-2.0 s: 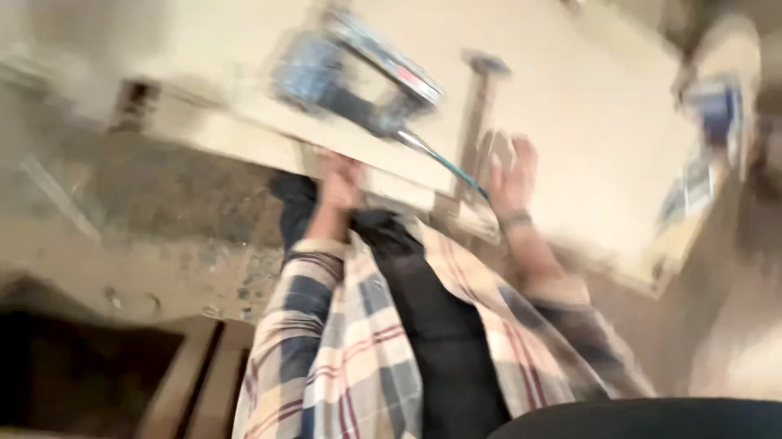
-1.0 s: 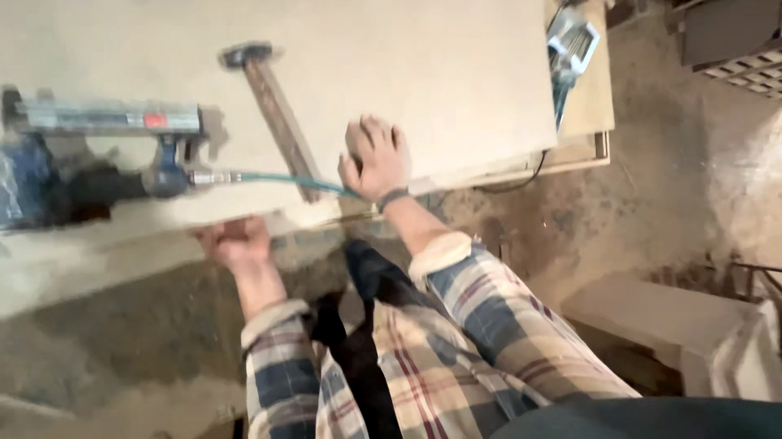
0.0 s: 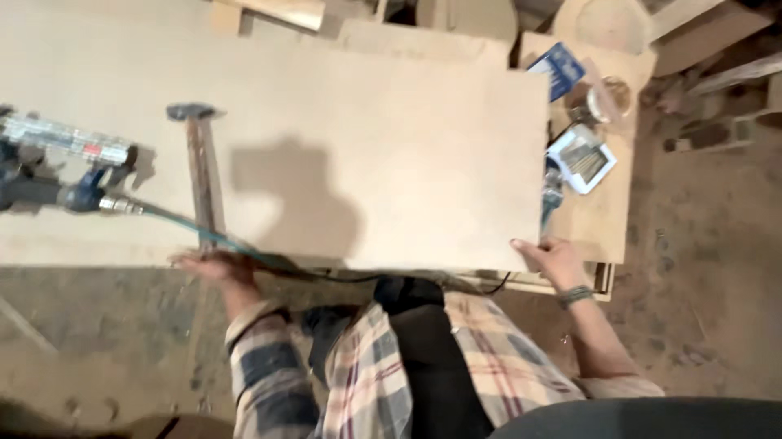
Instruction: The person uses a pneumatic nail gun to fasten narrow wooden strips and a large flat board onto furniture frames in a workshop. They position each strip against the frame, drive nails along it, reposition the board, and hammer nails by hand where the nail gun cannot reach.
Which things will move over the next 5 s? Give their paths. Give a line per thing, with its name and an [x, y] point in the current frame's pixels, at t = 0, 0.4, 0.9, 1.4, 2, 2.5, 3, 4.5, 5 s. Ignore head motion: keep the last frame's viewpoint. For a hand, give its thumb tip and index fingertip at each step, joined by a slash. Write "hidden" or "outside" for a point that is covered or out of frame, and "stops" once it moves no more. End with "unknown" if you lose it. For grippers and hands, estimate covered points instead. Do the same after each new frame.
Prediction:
blue pneumatic nail gun: [55, 171] [55, 171] [55, 171] [55, 171] [55, 171] [55, 171] [55, 171] [64, 95] outside
large pale flat board: [287, 146] [308, 151] [285, 161] [280, 148] [252, 145] [217, 146] [128, 141] outside outside
left hand: [168, 259]/[188, 236] [180, 227]/[206, 227] [183, 212]/[197, 205] [182, 212]/[211, 216] [202, 205]/[213, 204] [204, 195]/[232, 189] [127, 175]/[154, 181] [152, 175]/[177, 171] [158, 172]/[175, 165]
right hand: [519, 246]/[536, 261] [510, 224]/[522, 232] [478, 231]/[498, 214] [466, 239]/[478, 202] [457, 222]/[444, 178] [408, 227]/[403, 182] [196, 250]/[169, 215] [117, 106]/[130, 92] outside

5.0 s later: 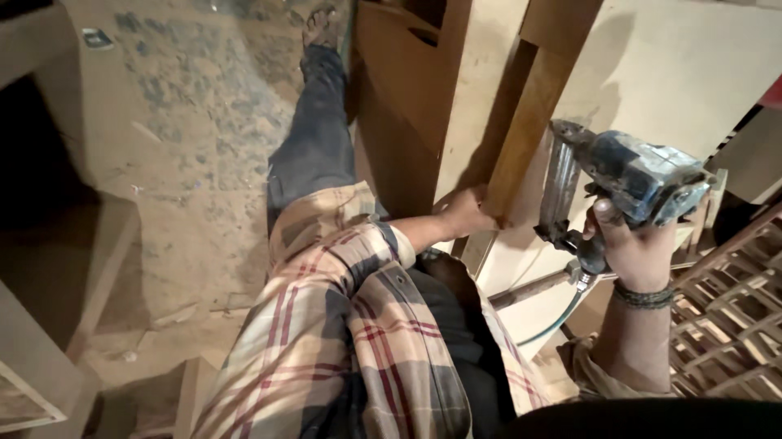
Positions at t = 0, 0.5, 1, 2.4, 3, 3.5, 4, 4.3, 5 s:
blue pneumatic nail gun: [617, 189] [606, 212] [586, 236] [532, 295] [544, 325] [518, 329] [518, 325] [527, 323] [527, 323]
large pale flat board: [648, 104] [648, 104] [648, 104] [648, 104] [648, 104] [648, 104] [648, 104] [511, 298] [518, 289]
left hand: [509, 227]/[502, 200] [507, 229]/[498, 201] [510, 222]/[497, 190] [487, 268]/[462, 227] [461, 261]/[454, 223] [454, 279]/[479, 271] [419, 323]/[454, 313] [432, 332]/[465, 323] [444, 331]/[456, 327]
right hand: [600, 201]/[614, 180] [593, 226]/[598, 206] [568, 245]/[582, 221] [515, 295]/[524, 279] [523, 312]/[526, 310] [485, 305]/[515, 312] [480, 315]/[509, 320] [530, 316]/[543, 320] [527, 313]/[542, 313]

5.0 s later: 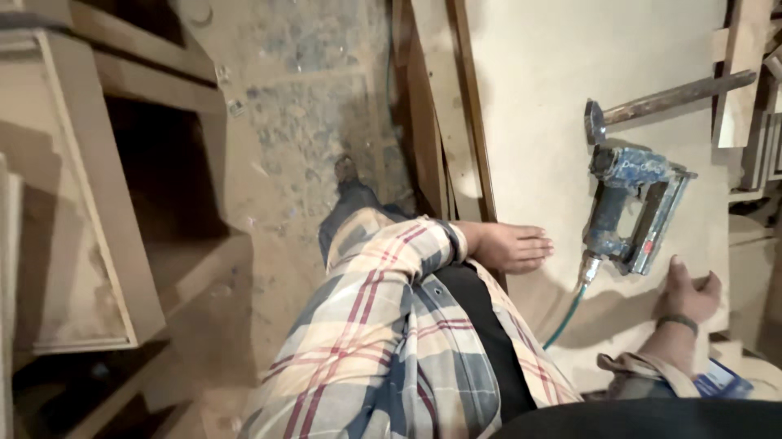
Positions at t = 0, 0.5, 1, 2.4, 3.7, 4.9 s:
blue pneumatic nail gun: [632, 205] [632, 205] [659, 204] [566, 97] [639, 264] [625, 201]
large pale flat board: [593, 152] [592, 93] [572, 63] [542, 65] [542, 65] [611, 180]
left hand: [521, 266]/[536, 257] [515, 279]/[548, 261] [540, 279]/[563, 273] [553, 284]/[575, 278] [503, 191]/[493, 149] [536, 293]/[553, 284]
right hand: [675, 257]/[711, 262] [671, 245]/[722, 249] [631, 223]/[664, 187] [568, 119]/[584, 127] [638, 273]/[631, 268] [680, 266]/[737, 273]

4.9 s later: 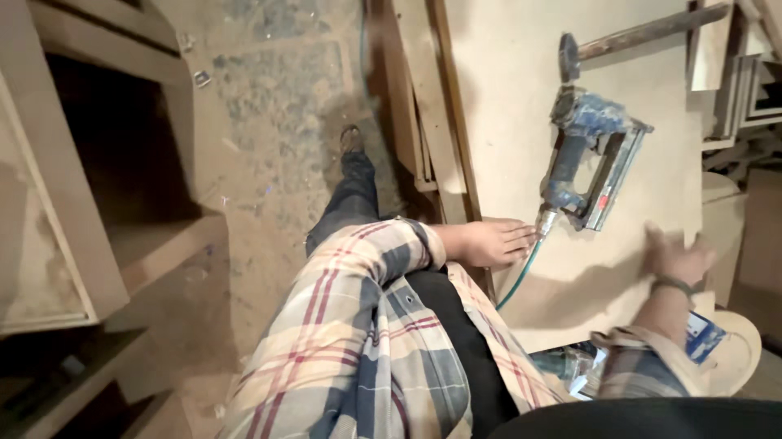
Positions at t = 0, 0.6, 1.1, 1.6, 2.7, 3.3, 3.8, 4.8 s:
blue pneumatic nail gun: [590, 156] [590, 156] [590, 156] [590, 156] [594, 141] [559, 166] [535, 155] [577, 206]
large pale flat board: [580, 134] [573, 128] [568, 130] [572, 139] [567, 115] [569, 131] stops
left hand: [508, 255]/[524, 245] [514, 255]/[531, 246] [517, 269]/[526, 254] [512, 265]/[530, 257] [512, 268]/[535, 259] [517, 266]/[543, 260] [521, 272]/[545, 262] [511, 227]/[507, 211]
right hand: [649, 225]/[703, 229] [662, 232]/[690, 234] [664, 232]/[694, 240] [675, 241]/[683, 254] [557, 178]/[599, 163] [555, 180]/[556, 180] [523, 170]/[533, 178] [565, 219]/[573, 214]

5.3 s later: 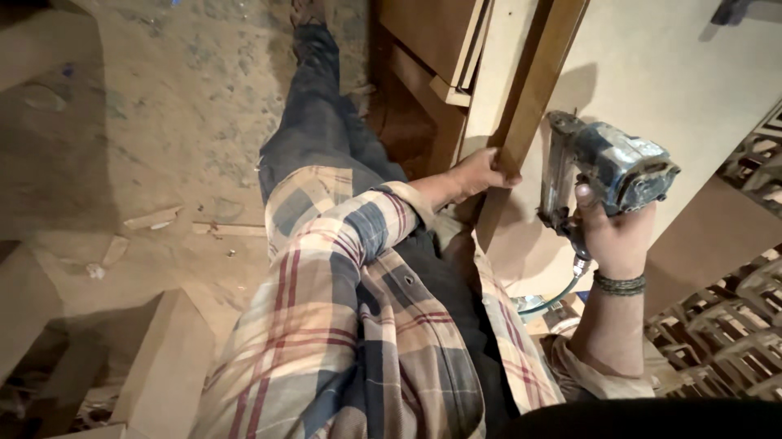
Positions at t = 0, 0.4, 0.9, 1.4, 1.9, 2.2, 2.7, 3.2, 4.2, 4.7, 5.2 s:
blue pneumatic nail gun: [607, 173] [610, 170] [588, 203] [560, 227] stops
large pale flat board: [654, 85] [654, 85] [654, 85] [654, 85] [514, 235] [513, 233] [517, 218] [516, 211] [538, 218] [562, 211] [589, 176]
left hand: [520, 183]/[518, 168] [521, 183]/[518, 167] [536, 95]/[516, 85] [497, 165]/[493, 169] [481, 234]/[481, 223] [482, 236]/[484, 225] [481, 231]/[482, 218] [478, 228]/[478, 225] [484, 146]/[482, 142] [486, 133]/[494, 138] [505, 221]/[487, 188]
right hand: [582, 187]/[594, 172] [587, 183]/[596, 175] [564, 213]/[594, 202] [472, 252]/[502, 249] [474, 254]/[512, 254] [476, 253]/[513, 254] [468, 243]/[511, 247] [468, 242]/[512, 246] [465, 239]/[511, 243] [466, 236]/[515, 241] [467, 242]/[512, 243]

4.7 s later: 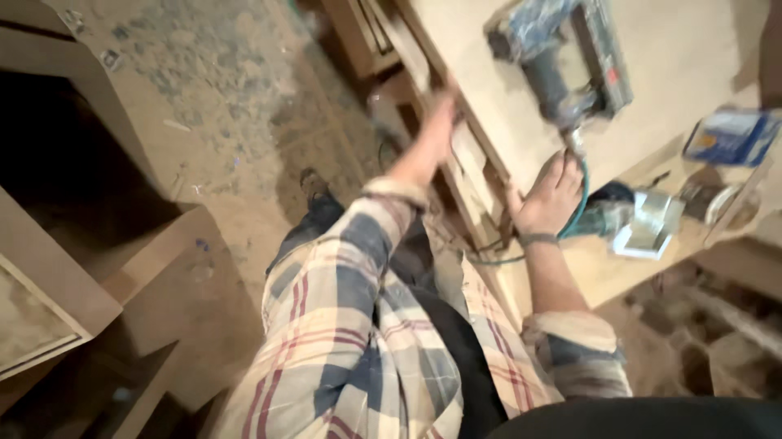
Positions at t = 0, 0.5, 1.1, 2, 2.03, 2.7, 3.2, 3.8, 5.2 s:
blue pneumatic nail gun: [562, 59] [562, 59] [532, 29] [520, 73] [518, 70] [513, 75] [517, 74] [514, 78] [627, 104]
large pale flat board: [580, 79] [575, 24] outside stops
left hand: [451, 72]/[474, 75] [531, 135]/[498, 121] [536, 135]/[479, 131] [539, 151]/[501, 121] [536, 152]/[504, 123] [542, 152]/[532, 141] [547, 150]/[535, 134] [544, 144]/[536, 128] [499, 92]/[482, 100]
right hand: [509, 177]/[563, 148] [513, 182]/[557, 150] [548, 73]/outside [536, 83]/[539, 76] [535, 85]/[538, 76] [529, 96]/[539, 84] [536, 84]/[546, 69] [538, 87]/[546, 72] [613, 122]/[629, 103]

